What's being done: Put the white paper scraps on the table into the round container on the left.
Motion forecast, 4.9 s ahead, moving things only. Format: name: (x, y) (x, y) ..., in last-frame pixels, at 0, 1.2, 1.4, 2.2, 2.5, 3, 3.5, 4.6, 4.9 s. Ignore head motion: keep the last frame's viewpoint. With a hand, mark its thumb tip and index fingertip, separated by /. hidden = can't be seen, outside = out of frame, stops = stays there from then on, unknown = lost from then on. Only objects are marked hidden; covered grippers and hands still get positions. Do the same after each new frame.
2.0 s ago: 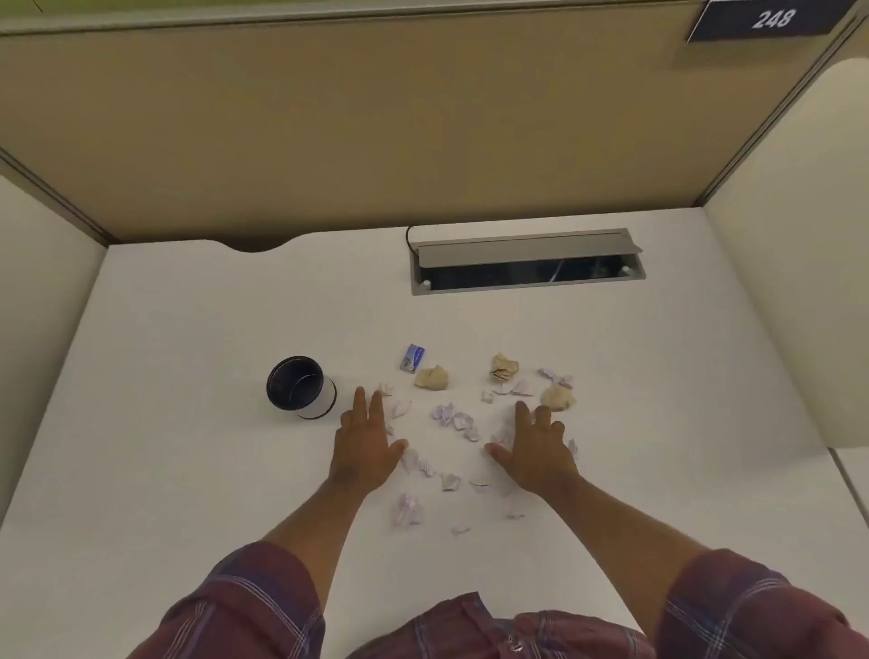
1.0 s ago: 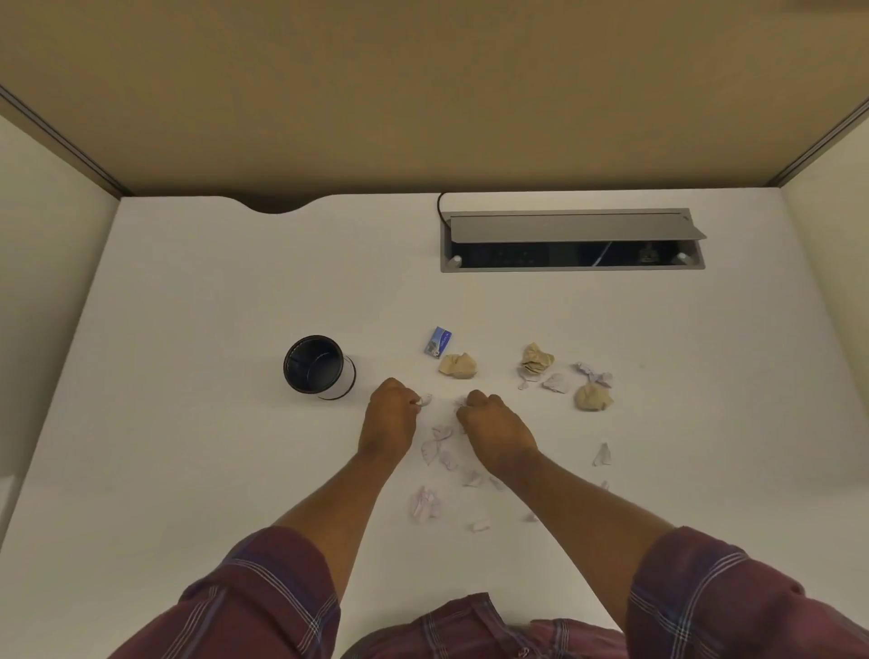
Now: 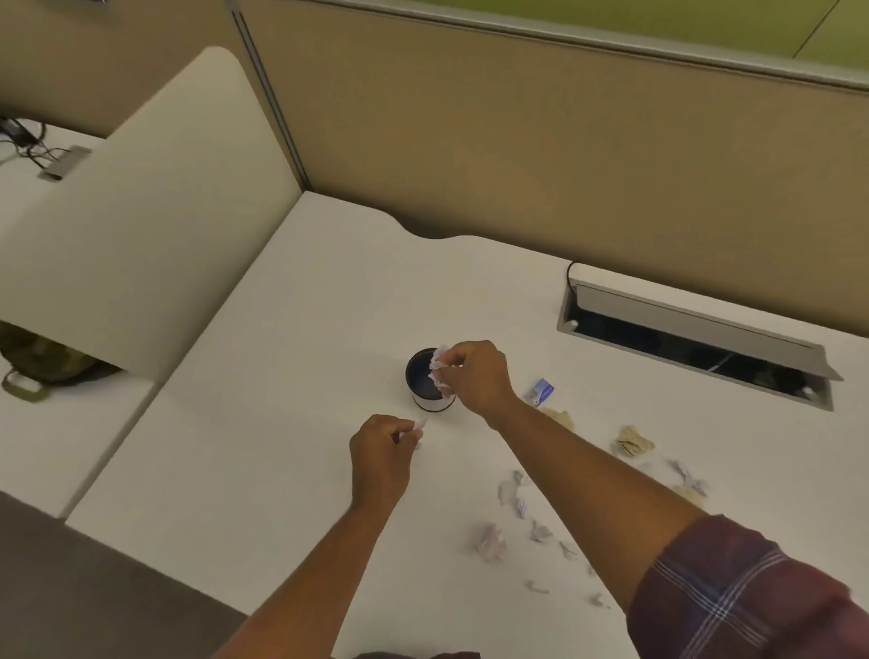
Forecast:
bunch of white paper scraps: (417, 427) (447, 366) (450, 370) hidden hidden hidden hidden hidden hidden
bunch of white paper scraps: (490, 542) (490, 542) (490, 542) (490, 542) (494, 536) (515, 515) (522, 519) (411, 505) (369, 507)
bunch of white paper scraps: (540, 533) (540, 533) (540, 533) (540, 533) (540, 533) (542, 528) (546, 527) (492, 403) (435, 375)
left hand: (419, 429)/(420, 439) (439, 366)/(436, 386) (436, 375)/(440, 389) (503, 551)/(506, 450) (494, 581)/(520, 473) (509, 540)/(528, 489) (517, 520)/(517, 515) (425, 506)/(427, 522) (386, 499)/(387, 519)
right hand: (439, 373)/(438, 375) (555, 458)/(550, 459) (581, 476)/(577, 476) (643, 550)/(677, 532) (619, 560)/(668, 543) (538, 539)/(563, 508) (578, 544)/(565, 541) (496, 417)/(496, 414) (448, 376)/(444, 378)

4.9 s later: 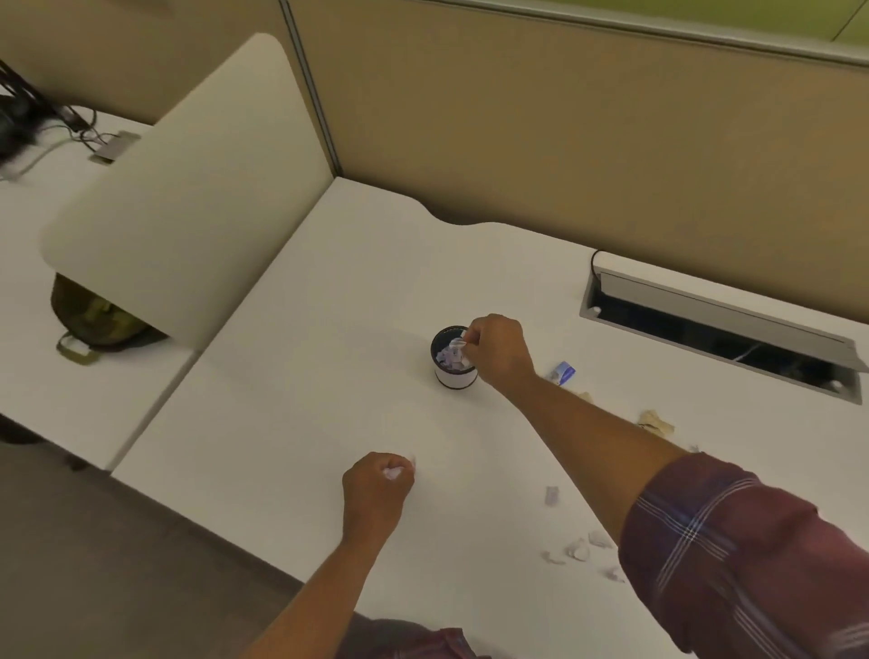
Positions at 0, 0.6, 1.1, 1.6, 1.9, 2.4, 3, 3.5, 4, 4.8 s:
bunch of white paper scraps: (394, 472) (400, 418) (469, 343) (466, 348) hidden hidden hidden hidden hidden hidden
bunch of small white paper scraps: (576, 550) (576, 550) (576, 550) (576, 550) (576, 550) (576, 550) (560, 543) (547, 537) (504, 476) (442, 346)
bunch of small white paper scraps: (600, 539) (600, 539) (600, 539) (600, 539) (600, 539) (602, 544) (590, 546) (579, 549) (573, 492) (482, 344)
left hand: (410, 463)/(412, 481) (420, 410)/(422, 418) (467, 343)/(470, 352) (473, 361)/(471, 343) (499, 409)/(500, 387) (560, 575)/(560, 495) (560, 560)/(559, 538) (542, 537)/(547, 534) (502, 475)/(502, 468) (439, 348)/(436, 340)
right hand: (474, 350)/(469, 352) (503, 354)/(491, 354) (597, 443)/(587, 436) (615, 470)/(606, 465) (626, 497)/(621, 490) (594, 580)/(609, 528) (580, 558)/(584, 549) (599, 565)/(588, 564) (569, 492)/(575, 497) (486, 346)/(483, 351)

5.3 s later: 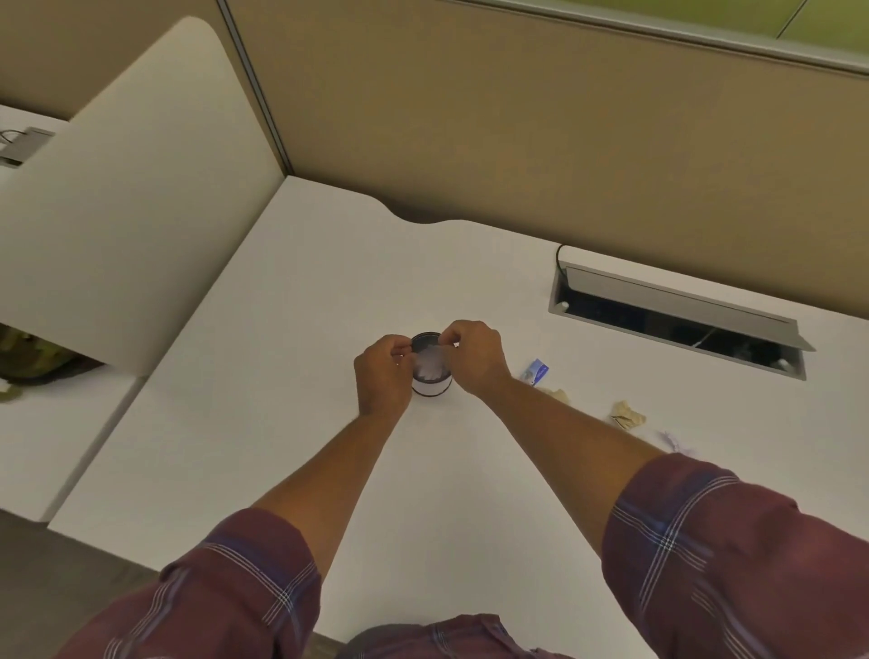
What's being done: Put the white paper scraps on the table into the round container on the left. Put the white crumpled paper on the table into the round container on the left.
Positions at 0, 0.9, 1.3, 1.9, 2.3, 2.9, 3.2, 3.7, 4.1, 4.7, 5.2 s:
twisted white crumpled paper: (675, 443) (675, 443) (675, 443) (668, 435) (653, 435) (673, 436) (674, 447) (659, 442) (572, 419) (431, 343) hidden
white crumpled paper: (635, 442) (635, 442) (635, 442) (635, 442) (615, 437) (618, 442) (620, 445) (599, 453) (518, 429) (403, 405) (418, 377)
left hand: (408, 359)/(408, 347) (533, 454)/(533, 433) (617, 458)/(595, 431) (663, 449)/(605, 413) (616, 439)/(605, 430) (618, 442)/(623, 424) (616, 436)/(622, 433) (592, 452)/(592, 459) (516, 428)/(512, 434) (406, 405)/(397, 410) (412, 380)/(406, 381)
right hand: (457, 350)/(444, 349) (602, 474)/(605, 458) (703, 479)/(705, 472) (675, 444)/(676, 437) (672, 439)/(668, 446) (694, 449)/(684, 457) (695, 460)/(682, 464) (673, 455)/(663, 464) (573, 423)/(566, 430) (445, 353)/(442, 365) (472, 363)/(468, 362)

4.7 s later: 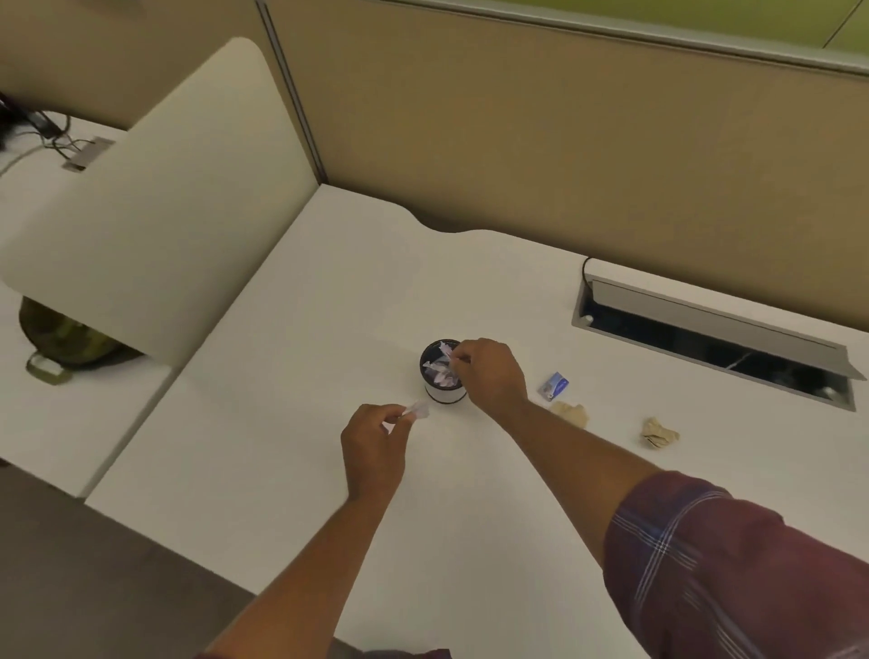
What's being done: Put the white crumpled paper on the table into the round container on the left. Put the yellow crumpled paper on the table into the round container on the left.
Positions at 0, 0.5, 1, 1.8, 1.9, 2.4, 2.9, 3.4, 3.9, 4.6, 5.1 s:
yellow crumpled paper: (570, 413) (570, 413) (570, 413) (570, 413) (570, 413) (581, 427) (555, 447) (508, 446) (424, 376) (414, 361) (450, 372)
yellow crumpled paper: (694, 497) (694, 497) (694, 497) (694, 496) (694, 496) (694, 495) (680, 507) (609, 478) (486, 377) (450, 374) hidden
white crumpled paper: (417, 410) (433, 383) (443, 366) hidden hidden hidden hidden hidden hidden hidden hidden
left hand: (419, 410)/(410, 414) (427, 386)/(421, 387) (447, 368)/(438, 355) (568, 426)/(564, 401) (571, 432)/(568, 407) (582, 434)/(584, 416) (560, 451)/(556, 443) (517, 448)/(513, 438) (432, 375)/(419, 364) (424, 361)/(411, 348) (447, 376)/(443, 359)
right hand: (461, 360)/(458, 373) (488, 372)/(485, 371) (571, 437)/(566, 436) (687, 474)/(681, 471) (695, 478)/(695, 473) (698, 506)/(704, 494) (684, 514)/(692, 531) (600, 476)/(598, 480) (484, 372)/(485, 378) (467, 378)/(456, 375) (517, 373)/(508, 365)

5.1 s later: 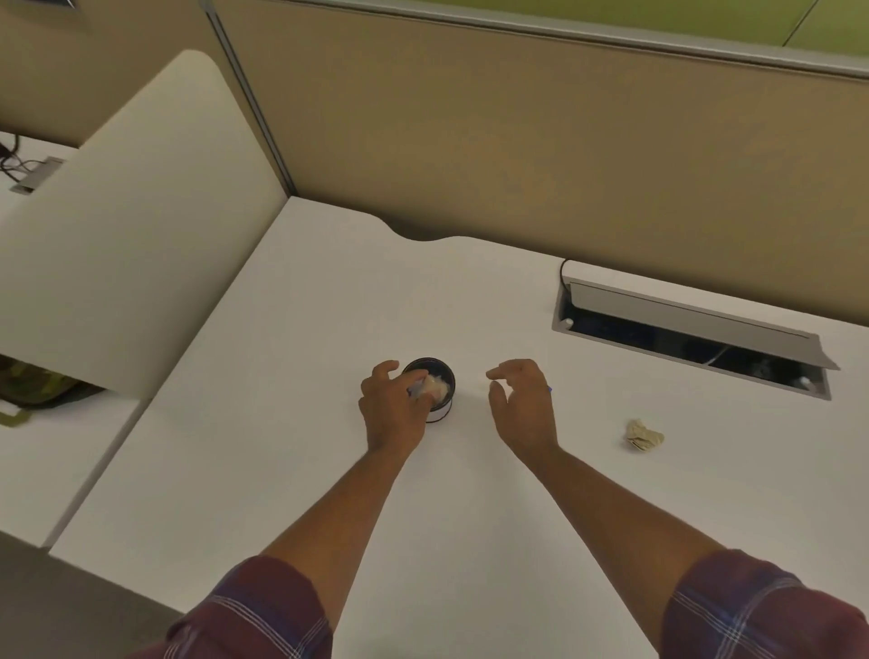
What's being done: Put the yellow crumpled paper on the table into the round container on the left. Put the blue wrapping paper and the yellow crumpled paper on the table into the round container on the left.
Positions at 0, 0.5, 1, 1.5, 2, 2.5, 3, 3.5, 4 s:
blue wrapping paper: (538, 393) (538, 393) (538, 393) (538, 393) (541, 392) (544, 397) (547, 410) (436, 380) (426, 393)
yellow crumpled paper: (644, 436) (644, 436) (644, 436) (644, 436) (644, 436) (641, 434) (633, 443) (581, 433) (517, 421)
tiny white paper scrap: (591, 484) (591, 484) (591, 484) (614, 475) (638, 466) hidden hidden hidden hidden
left hand: (428, 393)/(424, 375) (435, 389)/(424, 371) (500, 396)/(500, 367) (537, 415)/(525, 387) (553, 406)/(530, 403) (544, 405)/(534, 411) (548, 420)/(542, 404) (438, 397)/(427, 377) (418, 394)/(393, 369)
right hand: (499, 387)/(489, 379) (624, 451)/(613, 441) (625, 482)/(617, 480) (599, 484)/(596, 482) (629, 461)/(631, 461) (645, 432)/(642, 436) (660, 460)/(645, 466) (618, 464)/(616, 479) (520, 410)/(527, 416)

